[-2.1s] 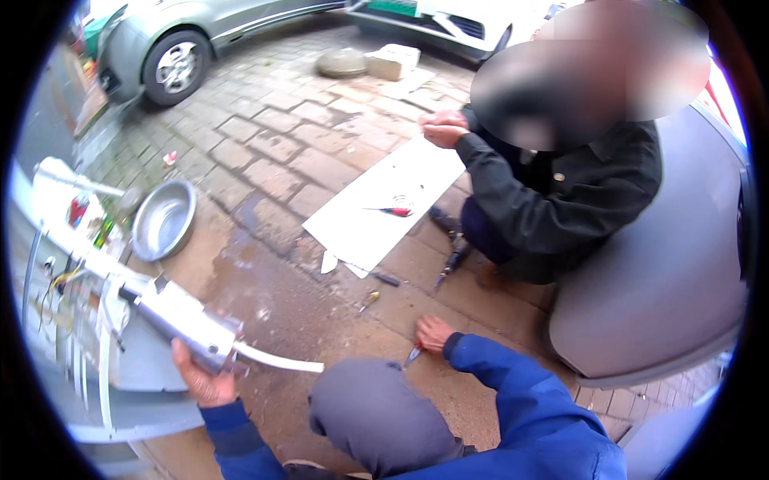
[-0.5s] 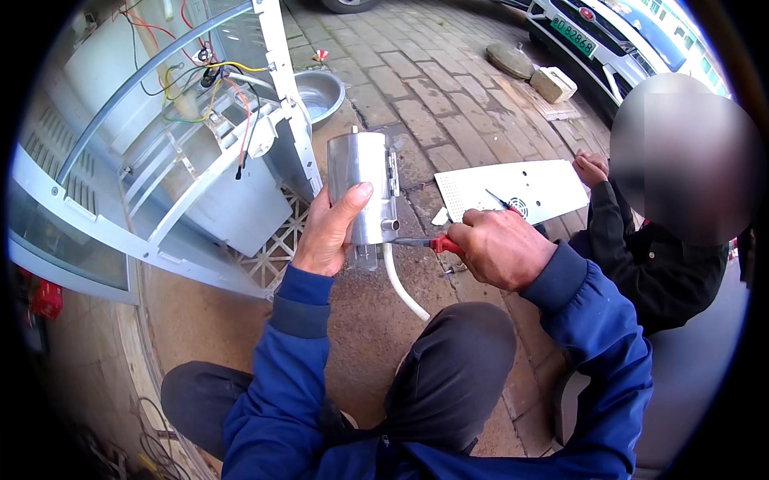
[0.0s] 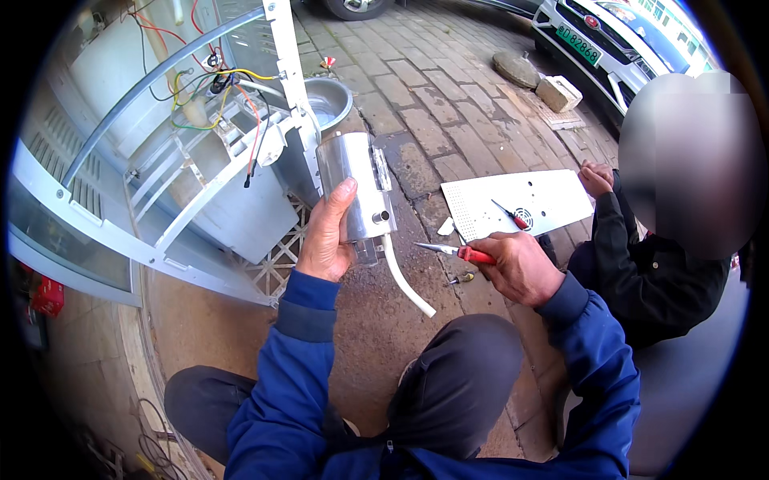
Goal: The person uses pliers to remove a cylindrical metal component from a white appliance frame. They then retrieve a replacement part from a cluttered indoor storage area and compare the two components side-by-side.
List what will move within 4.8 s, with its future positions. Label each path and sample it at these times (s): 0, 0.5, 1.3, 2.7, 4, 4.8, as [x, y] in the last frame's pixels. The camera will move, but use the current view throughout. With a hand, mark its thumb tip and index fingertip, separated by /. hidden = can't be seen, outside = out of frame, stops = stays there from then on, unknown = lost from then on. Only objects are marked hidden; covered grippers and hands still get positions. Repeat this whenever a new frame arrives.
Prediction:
shiny steel cylindrical tank: [357, 186] [367, 194] [380, 161] [411, 154] [402, 156] [401, 158]
short white curved hose: [402, 282] [407, 286] [431, 250] [463, 236] [430, 254] [451, 249]
red-handled needle-nose pliers: [465, 253] [445, 251] [500, 232] [485, 223] [472, 225] [477, 210]
left hand: [349, 181]/[367, 179] [376, 191]/[375, 178] [373, 151]/[395, 153] [432, 139]/[435, 142] [432, 151]/[419, 141] [416, 144]/[429, 146]
right hand: [482, 266]/[471, 251] [467, 258]/[469, 249] [500, 246]/[490, 242] [472, 238]/[468, 236] [494, 239]/[495, 235] [450, 240]/[469, 226]

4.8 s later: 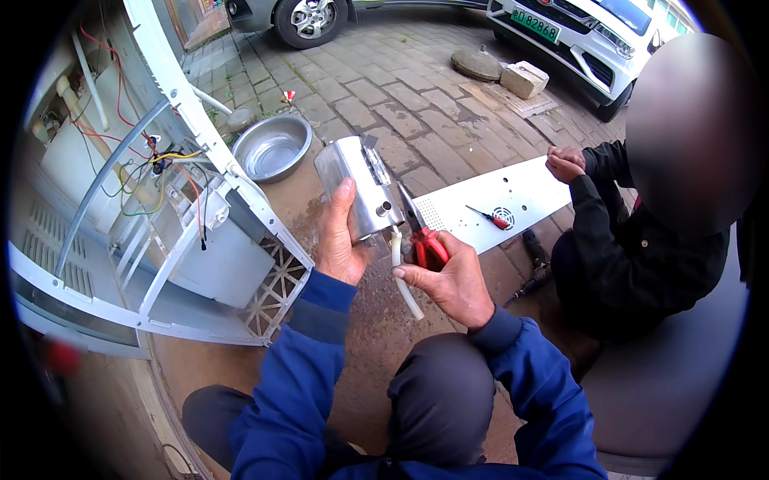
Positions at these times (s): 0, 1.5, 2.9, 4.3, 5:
shiny steel cylindrical tank: [359, 186] [576, 117] stops
short white curved hose: [401, 278] hidden [352, 322] [164, 246] hidden
red-handled needle-nose pliers: [423, 235] [441, 323] [427, 317] hidden hidden
left hand: [345, 182]/[367, 177] [348, 268]/[355, 273] [345, 305]/[348, 302] [148, 216]/[158, 211] [144, 184]/[149, 179]
right hand: [396, 271]/[420, 251] [442, 344]/[442, 337] [423, 326]/[426, 330] [330, 355]/[326, 333] [346, 358]/[347, 351]

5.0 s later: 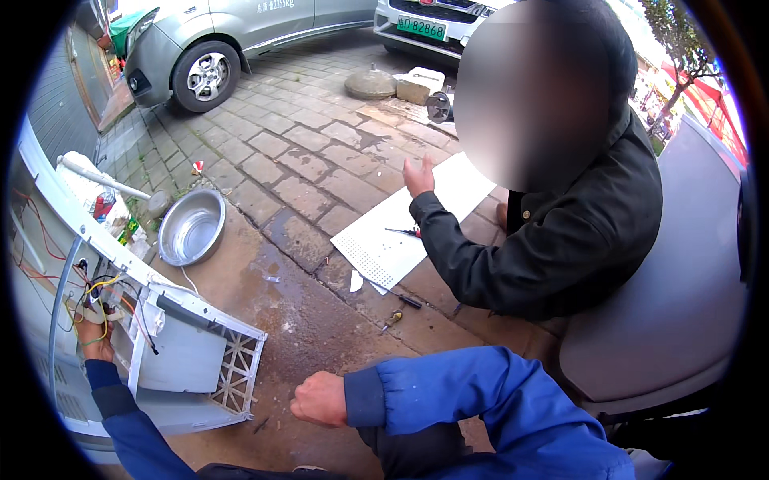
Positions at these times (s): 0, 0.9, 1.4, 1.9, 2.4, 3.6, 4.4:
red-handled needle-nose pliers: hidden hidden hidden hidden [369, 366] outside hidden
left hand: [90, 300]/[92, 294] [106, 311]/[104, 311] [122, 331]/[113, 315] [113, 353]/[95, 332] [258, 477]/[249, 456] unknown
right hand: [315, 413]/[312, 407] [327, 410]/[326, 403] [316, 413]/[317, 408] [314, 412]/[314, 407] [384, 423]/[370, 388] unknown

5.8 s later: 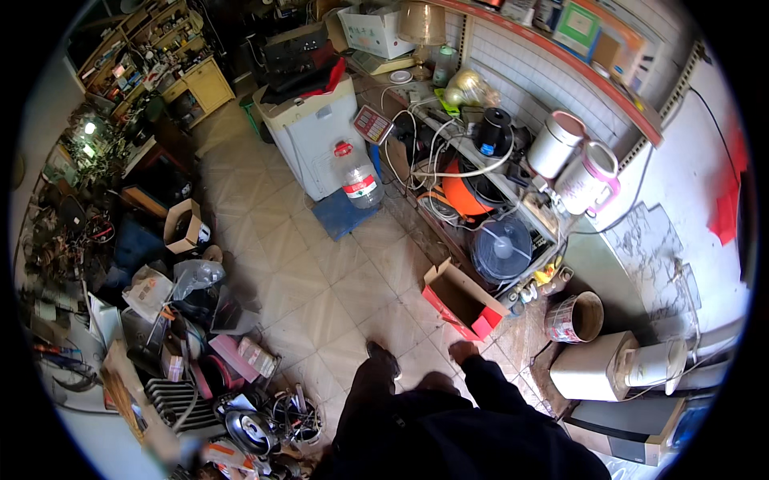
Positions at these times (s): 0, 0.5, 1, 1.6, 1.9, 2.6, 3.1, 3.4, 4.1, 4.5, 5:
olive foam-wrapped cylindrical tank: hidden hidden hidden hidden hidden hidden hidden hidden hidden [409, 163] [402, 146]
left hand: [346, 438]/[345, 437] [275, 264]/[278, 266] [287, 124]/[284, 122] [268, 118]/[264, 112] [314, 166]/[312, 163] [337, 232]/[330, 226] [336, 234]/[329, 229] [336, 235]/[330, 230] [341, 221]/[335, 216] [339, 224]/[333, 220] [338, 226]/[332, 223]
right hand: [451, 352]/[456, 353] [427, 330]/[430, 338] [397, 189]/[399, 193] [394, 145]/[396, 144] [393, 148]/[397, 147] [413, 159]/[416, 159] [423, 149]/[426, 150] [415, 150]/[419, 150] [409, 168]/[411, 171] [408, 162]/[408, 164] [408, 146]/[404, 147]

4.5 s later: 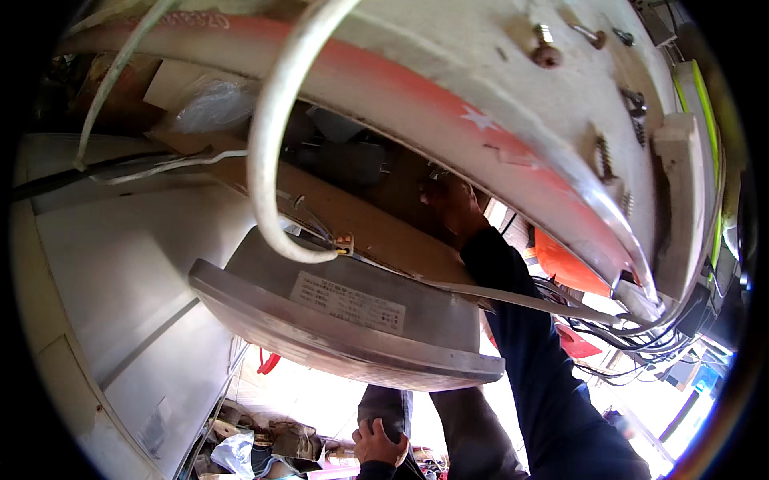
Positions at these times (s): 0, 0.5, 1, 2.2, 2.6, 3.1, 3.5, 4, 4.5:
olive foam-wrapped cylindrical tank: [435, 175] [429, 170] [431, 172] [432, 170] [431, 167] [450, 175] [461, 167] [484, 205] [510, 292]
right hand: [433, 177]/[427, 171] [452, 172]/[435, 169] [456, 173]/[441, 176] [438, 183]/[421, 179] [435, 188]/[424, 192] [458, 205]/[444, 204] [473, 219]/[480, 196] [499, 262]/[489, 257] [545, 347]/[545, 340]

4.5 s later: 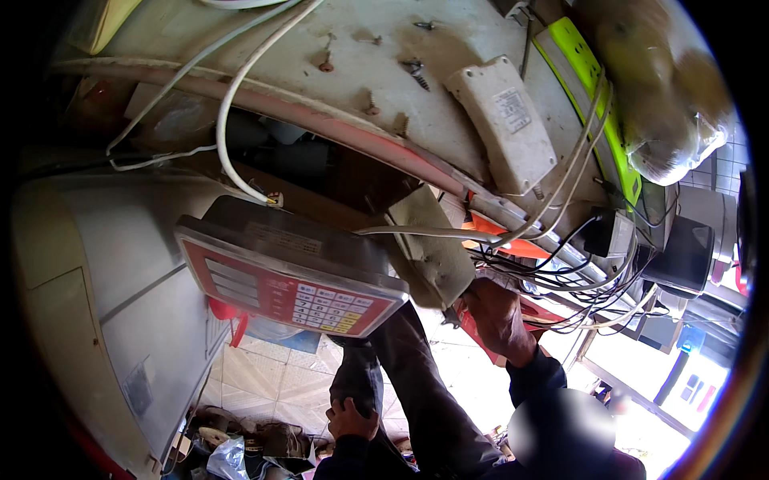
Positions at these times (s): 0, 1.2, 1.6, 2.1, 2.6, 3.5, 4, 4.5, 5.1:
olive foam-wrapped cylindrical tank: [429, 248] outside hidden hidden outside [625, 458] [620, 457] [620, 448] [626, 427]
right hand: [471, 295]/[469, 289] outside [478, 464]/[477, 463] outside outside outside/[597, 478] [614, 466]/[613, 463] [612, 457]/[612, 460] [544, 454]/[537, 456]

